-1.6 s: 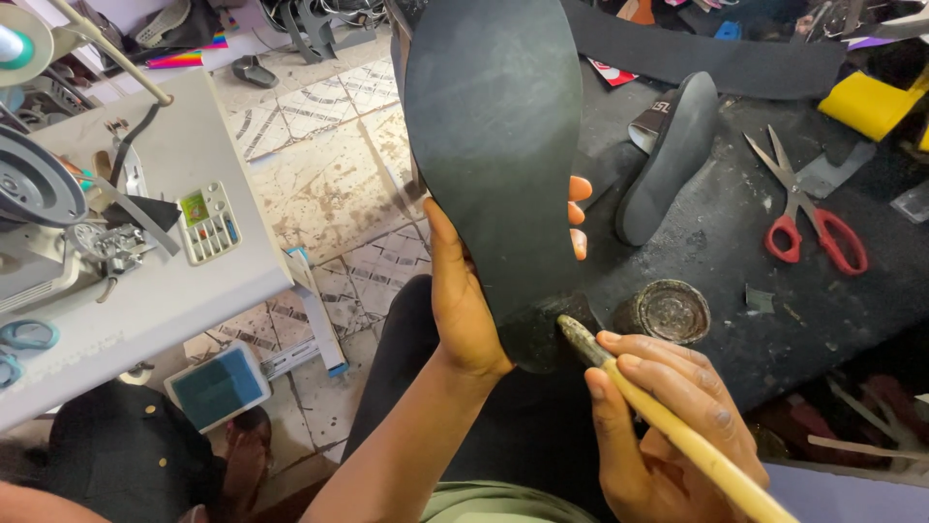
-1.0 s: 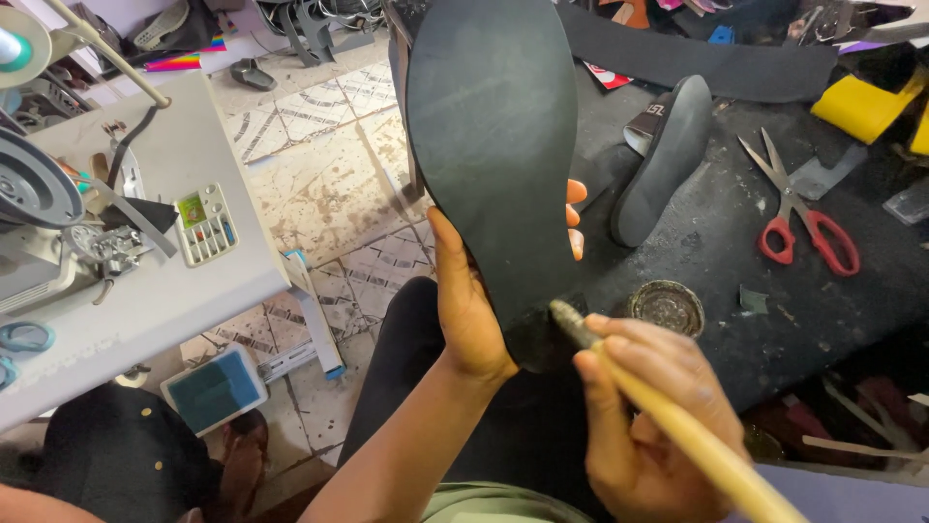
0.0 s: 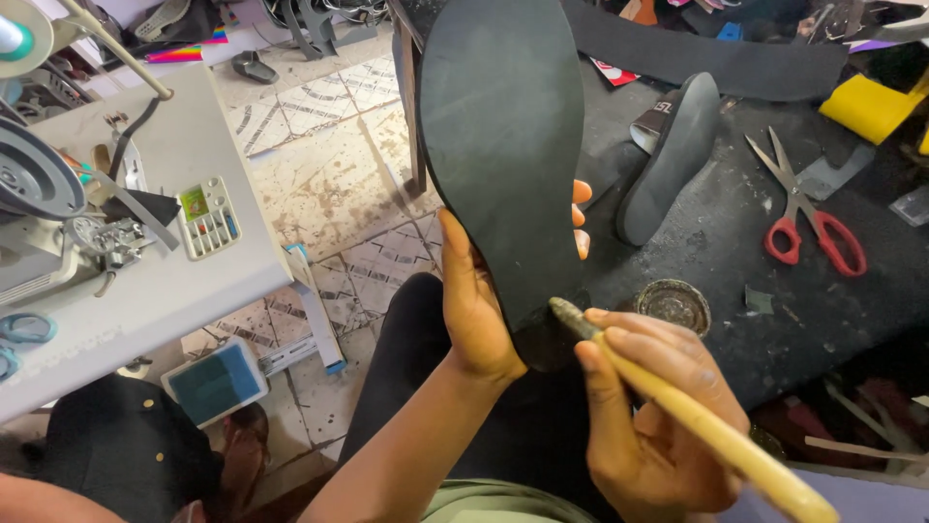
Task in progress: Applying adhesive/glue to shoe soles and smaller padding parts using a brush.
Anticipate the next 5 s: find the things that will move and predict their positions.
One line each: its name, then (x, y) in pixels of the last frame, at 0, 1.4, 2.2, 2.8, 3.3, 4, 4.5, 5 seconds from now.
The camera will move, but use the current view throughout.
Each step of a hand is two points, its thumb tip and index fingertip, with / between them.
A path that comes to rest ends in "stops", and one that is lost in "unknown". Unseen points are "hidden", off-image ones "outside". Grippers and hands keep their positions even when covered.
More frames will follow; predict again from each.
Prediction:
black-soled slide sandal: (512, 171) (503, 171) (512, 174) (498, 197) (508, 198) (513, 194) (481, 192) (472, 192)
wooden-handled glue brush: (676, 402) (653, 422) (641, 427) (624, 455) (714, 417) (653, 395) (721, 412) (641, 446)
left hand: (437, 211)/(551, 191) (439, 219)/(536, 181) (433, 197)/(533, 175) (430, 198)/(522, 176) (434, 198)/(527, 176) (446, 190)/(543, 178) (412, 195)/(506, 166) (403, 196)/(494, 163)
right hand: (575, 340)/(614, 335) (566, 356)/(597, 342) (539, 385)/(562, 360) (548, 417)/(563, 399) (623, 370)/(655, 339) (569, 361)/(585, 341) (639, 363)/(679, 350) (560, 397)/(598, 384)

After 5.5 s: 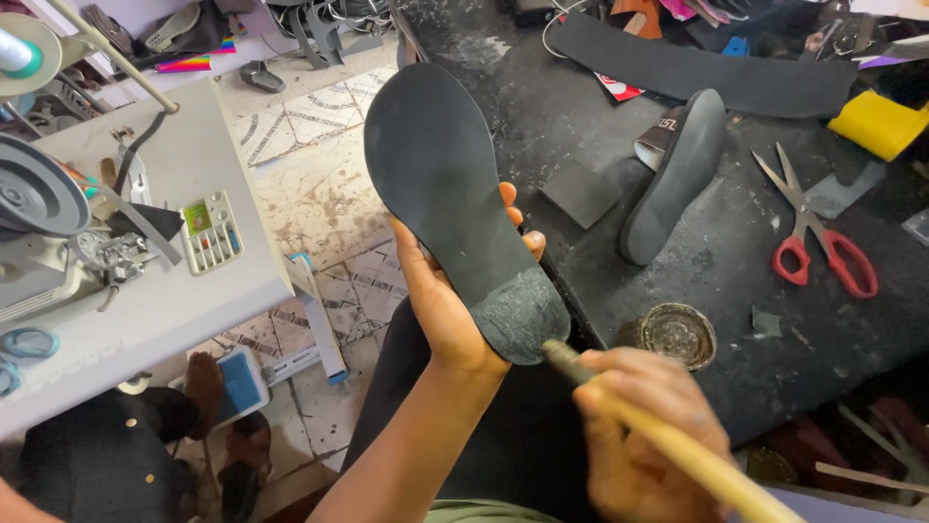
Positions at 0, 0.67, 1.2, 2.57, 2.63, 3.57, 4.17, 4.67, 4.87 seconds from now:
black-soled slide sandal: (457, 214) (492, 209) (505, 194) (536, 74) (542, 66) (569, 39) (557, 41) (557, 41) (516, 40)
wooden-handled glue brush: (665, 437) (674, 403) (653, 377) outside outside outside outside outside outside
left hand: (388, 214)/(470, 175) (433, 210)/(527, 198) (446, 211)/(545, 200) (467, 75)/(534, 82) (480, 60)/(541, 68) (479, 45)/(522, 66) (478, 148)/(446, 137) (454, 79)/(436, 65) (450, 44)/(467, 54)
right hand: (593, 374)/(638, 366) (587, 354)/(610, 338) (576, 328)/(605, 322) outside outside outside outside/(922, 411) outside outside/(927, 433)

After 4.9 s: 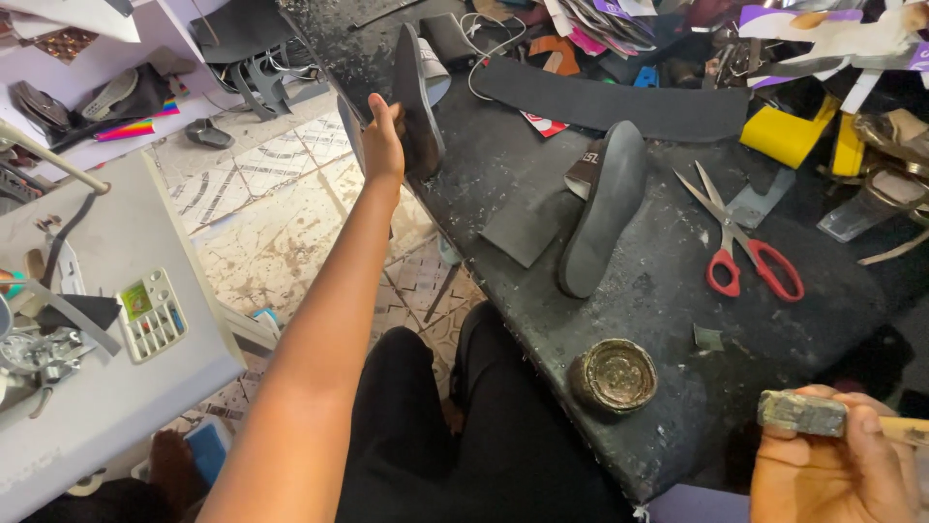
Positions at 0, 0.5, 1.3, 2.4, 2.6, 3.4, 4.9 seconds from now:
wooden-handled glue brush: (893, 427) (891, 424) (866, 428) (748, 403) (715, 406) (631, 391) outside
round glue-crusted tin lid: (618, 375) (618, 375) (618, 375) (633, 343) (629, 340) (631, 338) (624, 331)
left hand: (373, 97)/(395, 101) (380, 102)/(393, 107) (558, 312)/(548, 234) (634, 327)/(627, 330) (633, 321)/(626, 322) (632, 322)/(624, 322) (624, 293)/(666, 322)
right hand: (858, 424)/(844, 431) (863, 416)/(847, 427) (828, 397)/(828, 405) (736, 402)/(768, 388) (688, 398)/(718, 386) (627, 400)/(636, 387) outside

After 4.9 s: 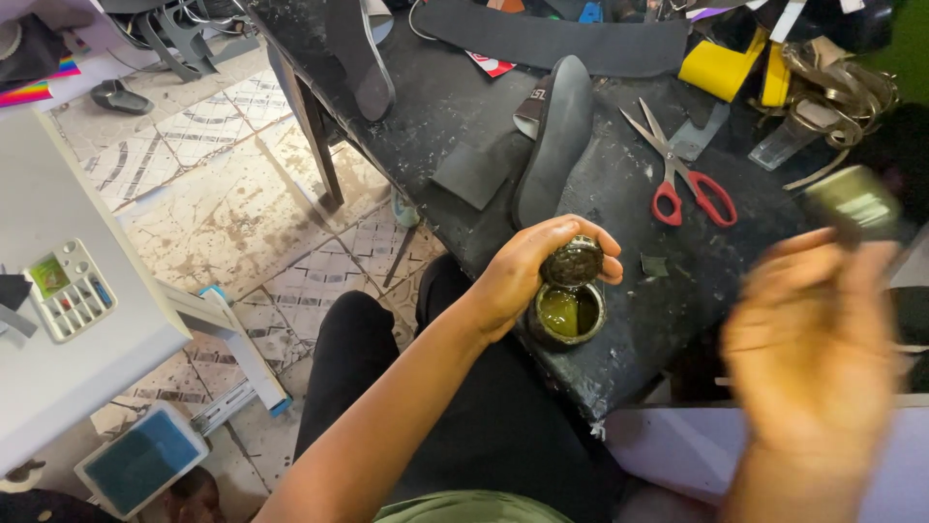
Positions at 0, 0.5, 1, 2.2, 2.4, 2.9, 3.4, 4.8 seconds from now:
wooden-handled glue brush: (849, 225) hidden hidden (614, 338) (587, 344) (554, 374) (607, 332) (568, 381)
square black rubber pad: (470, 174) (470, 174) (470, 174) (464, 321) (472, 332) (463, 324) (466, 330) (472, 337)
round glue-crusted tin lid: (572, 261) (583, 315) (561, 300) stops
left hand: (570, 223)/(609, 249) (590, 305)/(617, 304) (492, 172)/(457, 136) (377, 276)/(469, 252) (403, 286)/(501, 255) (410, 290)/(495, 249) (410, 298)/(498, 251) (420, 307)/(503, 258)

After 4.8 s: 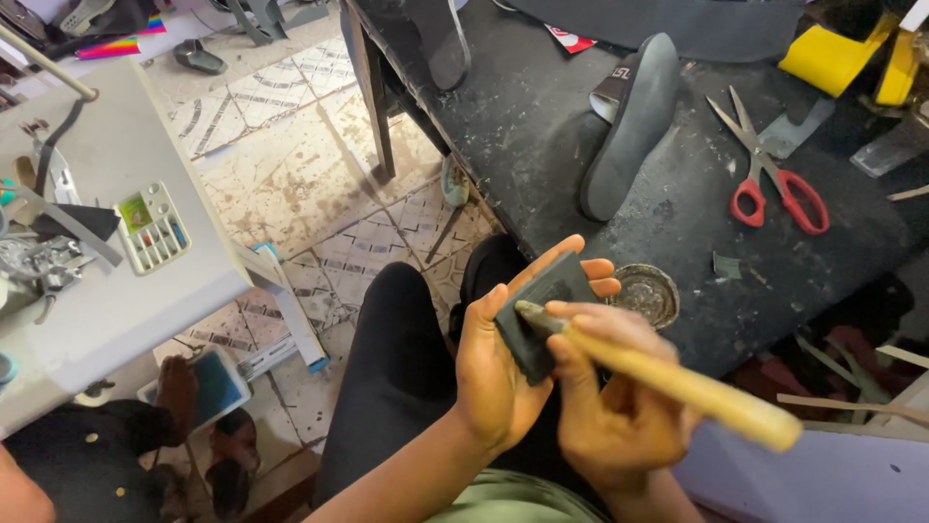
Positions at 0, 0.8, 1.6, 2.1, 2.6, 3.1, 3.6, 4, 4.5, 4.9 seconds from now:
wooden-handled glue brush: (646, 370) (687, 338) (725, 368) (684, 332) (673, 320) (633, 390) (651, 374) (649, 373) (786, 376) (918, 378)
square black rubber pad: (549, 314) (536, 303) (518, 287) (538, 309) (534, 302) (523, 302) (522, 301) (523, 298) (504, 212) (533, 168)
left hand: (495, 278)/(580, 240) (466, 256)/(561, 224) (423, 247)/(532, 208) (460, 257)/(560, 226) (476, 259)/(559, 228) (465, 261)/(544, 225) (465, 265)/(542, 219) (460, 258)/(540, 218) (436, 176)/(511, 160) (496, 117)/(504, 113)
right hand: (569, 324)/(605, 306) (664, 337)/(648, 311) (651, 355)/(658, 327) (597, 309)/(633, 301) (574, 309)/(593, 299) (555, 347)/(577, 335) (567, 336)/(591, 327) (570, 335)/(594, 327) (893, 331)/(880, 325) (858, 350)/(868, 348)

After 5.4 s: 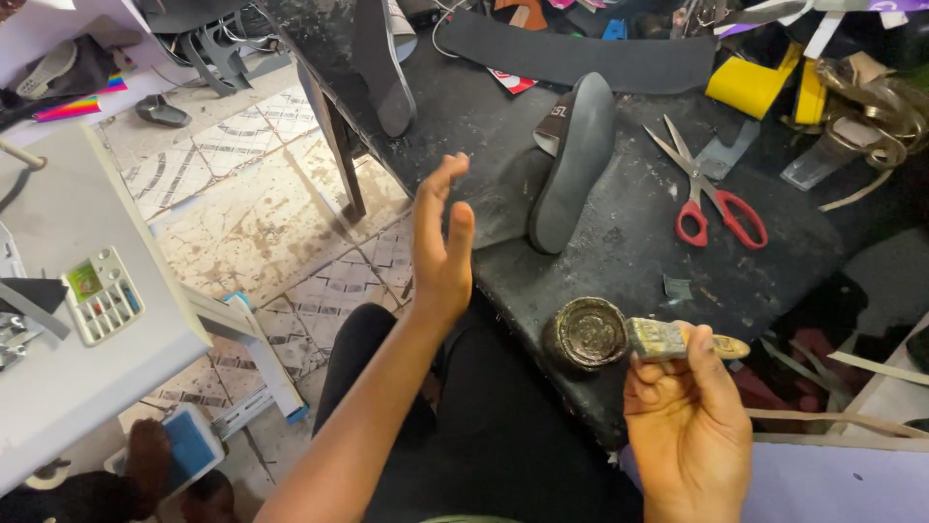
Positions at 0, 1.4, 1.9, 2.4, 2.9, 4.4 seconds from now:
wooden-handled glue brush: (694, 341) (667, 379) (575, 421) (641, 403) (683, 424) (715, 340)
square black rubber pad: (493, 215) (472, 256) (457, 301) (459, 295) (437, 282) (503, 205)
left hand: (470, 214)/(466, 167) (479, 309)/(401, 205) (472, 360)/(390, 245) (474, 351)/(388, 240) (460, 339)/(369, 232) (499, 261)/(457, 200)
right hand: (706, 338)/(683, 328) (658, 361)/(656, 331) (539, 415)/(543, 410) (636, 388)/(636, 347) (633, 415)/(628, 373) (763, 371)/(730, 350)

